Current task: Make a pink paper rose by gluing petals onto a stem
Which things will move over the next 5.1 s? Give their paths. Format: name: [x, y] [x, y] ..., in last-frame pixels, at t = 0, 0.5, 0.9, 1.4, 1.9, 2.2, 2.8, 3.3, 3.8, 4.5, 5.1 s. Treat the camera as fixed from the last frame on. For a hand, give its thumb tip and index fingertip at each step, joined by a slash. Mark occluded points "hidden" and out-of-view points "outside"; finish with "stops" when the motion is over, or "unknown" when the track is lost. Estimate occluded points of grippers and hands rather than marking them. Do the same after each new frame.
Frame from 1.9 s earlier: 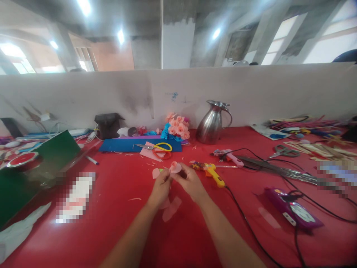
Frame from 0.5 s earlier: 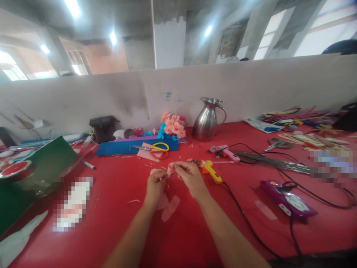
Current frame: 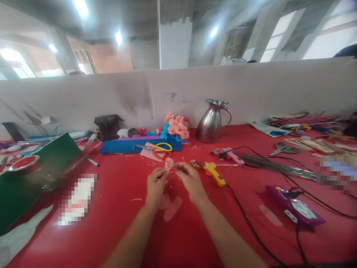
right hand: [176, 168]/[174, 168] [169, 172]/[168, 173] [168, 173]/[167, 174] [172, 171]/[172, 171] [172, 171]/[171, 172] [172, 170]/[171, 171] [172, 170]/[174, 170] [172, 170]/[174, 170] [174, 168]/[174, 173] [177, 167]/[175, 169] [175, 169]/[173, 170]

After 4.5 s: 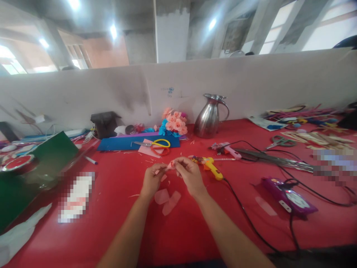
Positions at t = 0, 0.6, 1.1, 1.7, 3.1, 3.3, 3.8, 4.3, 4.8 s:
right hand: [174, 162]/[173, 165] [172, 164]/[171, 165] [173, 164]/[174, 166] [167, 168]/[170, 166] [174, 167]/[173, 166] [173, 168]/[173, 167] [170, 166]/[171, 167] [169, 166]/[169, 164] [167, 169]/[166, 166]

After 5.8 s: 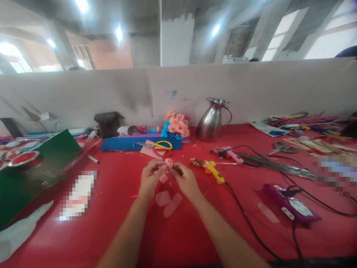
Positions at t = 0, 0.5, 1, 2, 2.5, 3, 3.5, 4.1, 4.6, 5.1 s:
right hand: [170, 169]/[168, 167] [170, 169]/[168, 168] [171, 170]/[169, 169] [169, 171]/[169, 172] [174, 166]/[173, 166] [174, 167]/[173, 167] [175, 167]/[174, 168] stops

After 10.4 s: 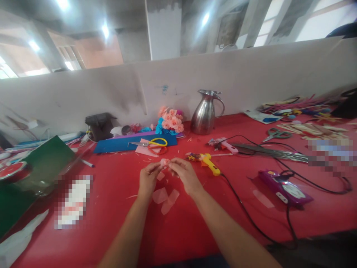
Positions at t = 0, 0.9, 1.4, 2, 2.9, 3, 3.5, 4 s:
pink paper rose on stem: [165, 163] [152, 157] [150, 157] [138, 154] [140, 154] [140, 154] [149, 158] [153, 159]
pink paper petal: [160, 196] [160, 196] [158, 195] [152, 169] [151, 167] [151, 167] [156, 167] [160, 165]
left hand: [164, 166]/[164, 163] [153, 161]/[155, 162] [150, 160]/[152, 163] [138, 157]/[140, 161] [140, 157]/[143, 161] [140, 157]/[142, 161] [153, 163]/[151, 164] [160, 167]/[157, 166]
right hand: [170, 163]/[169, 168] [163, 179]/[160, 181] [167, 192]/[163, 196] [161, 171]/[158, 172] [155, 170]/[153, 174] [158, 168]/[155, 171] [159, 169]/[160, 172] [161, 167]/[164, 167]

